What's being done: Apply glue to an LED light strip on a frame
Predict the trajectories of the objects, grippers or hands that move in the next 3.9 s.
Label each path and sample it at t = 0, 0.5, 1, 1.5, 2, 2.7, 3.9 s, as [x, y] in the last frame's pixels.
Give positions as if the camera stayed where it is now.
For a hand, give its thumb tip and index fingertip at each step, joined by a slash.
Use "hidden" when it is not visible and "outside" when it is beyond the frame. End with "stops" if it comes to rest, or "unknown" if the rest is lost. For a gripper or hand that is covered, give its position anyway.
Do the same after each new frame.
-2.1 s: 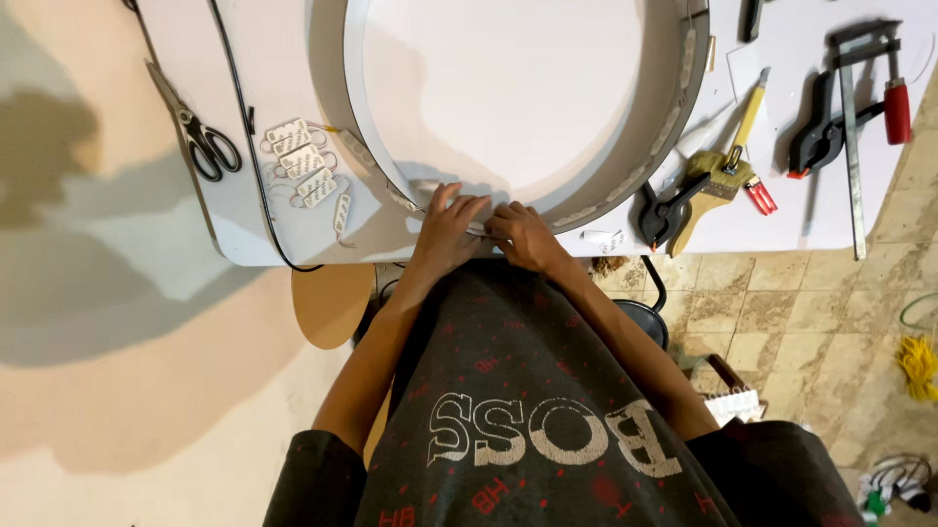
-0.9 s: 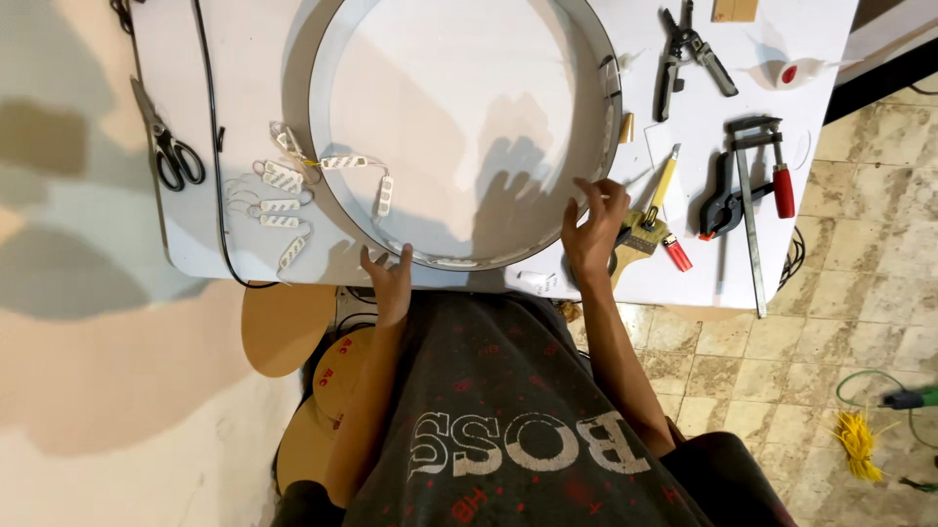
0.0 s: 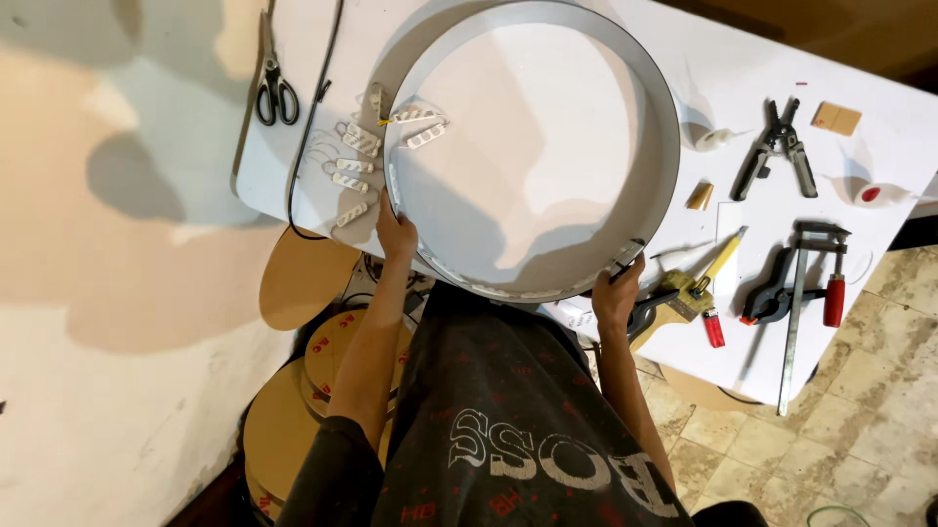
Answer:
round grey metal frame: [531, 151] [538, 170] [547, 179] [557, 181] [547, 198] stops
white LED module strip: [390, 146] [405, 117] [407, 123] [413, 125] [425, 107] stops
left hand: [398, 212]/[382, 187] [401, 160]/[396, 132] [399, 163]/[400, 138] [400, 159]/[395, 145] [410, 133]/[406, 115] [405, 134]/[400, 123] [400, 138]/[404, 125]
right hand: [608, 273]/[642, 251] [533, 321]/[565, 318] [427, 195]/[415, 175] [419, 185]/[406, 160] [423, 166]/[416, 140] [421, 160]/[412, 134] [414, 153]/[406, 133]

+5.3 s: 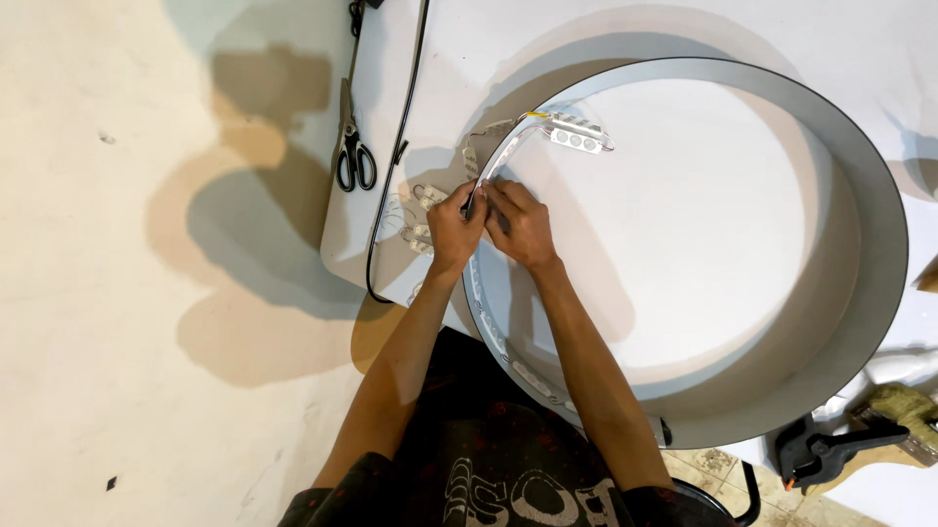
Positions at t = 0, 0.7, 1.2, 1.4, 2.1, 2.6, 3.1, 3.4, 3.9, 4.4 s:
right hand: [489, 206]/[481, 186] [499, 207]/[482, 186] [511, 204]/[485, 183] [504, 207]/[478, 184] [497, 206]/[482, 186] [491, 213]/[479, 190] [500, 207]/[483, 183] stops

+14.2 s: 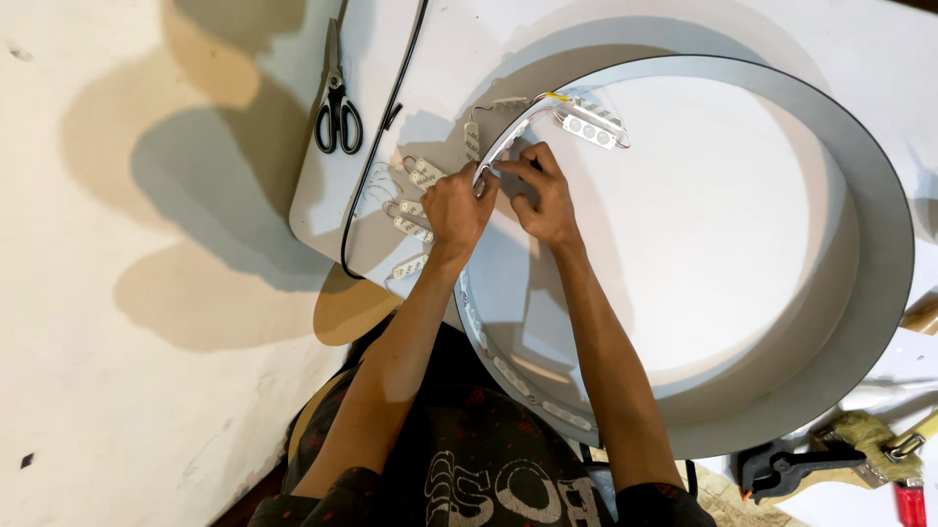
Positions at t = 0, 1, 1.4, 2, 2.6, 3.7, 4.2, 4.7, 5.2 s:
left hand: [485, 176]/[476, 189] [485, 183]/[481, 186] [485, 183]/[480, 185] [485, 181]/[482, 184] [481, 178]/[483, 176] [479, 173]/[485, 164] [476, 174]/[482, 164] stops
right hand: [522, 199]/[497, 168] [515, 195]/[489, 174] [508, 200]/[487, 172] [504, 202]/[488, 175] [509, 199]/[487, 175] [500, 188]/[486, 165] [504, 195]/[487, 172] stops

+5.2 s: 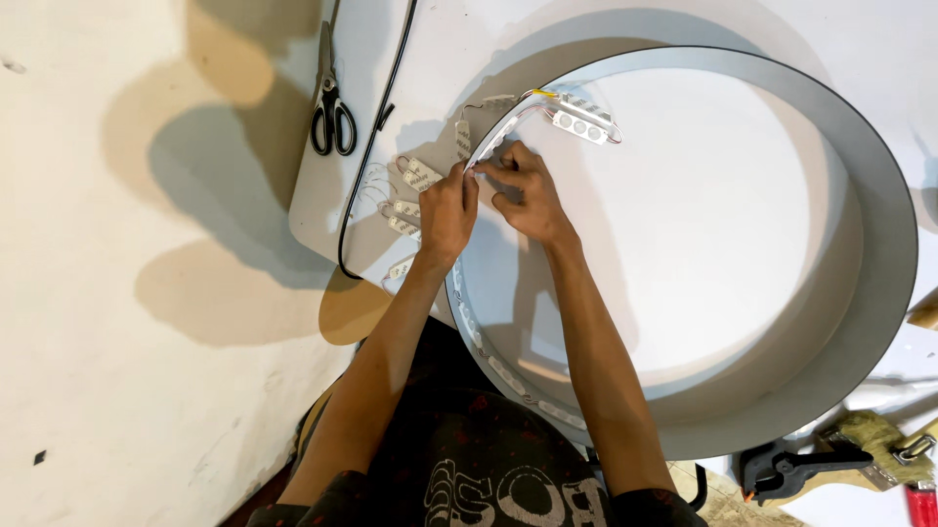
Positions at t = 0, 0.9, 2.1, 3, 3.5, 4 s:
right hand: [500, 194]/[476, 166] [490, 197]/[471, 167] [484, 167]/[480, 138] stops

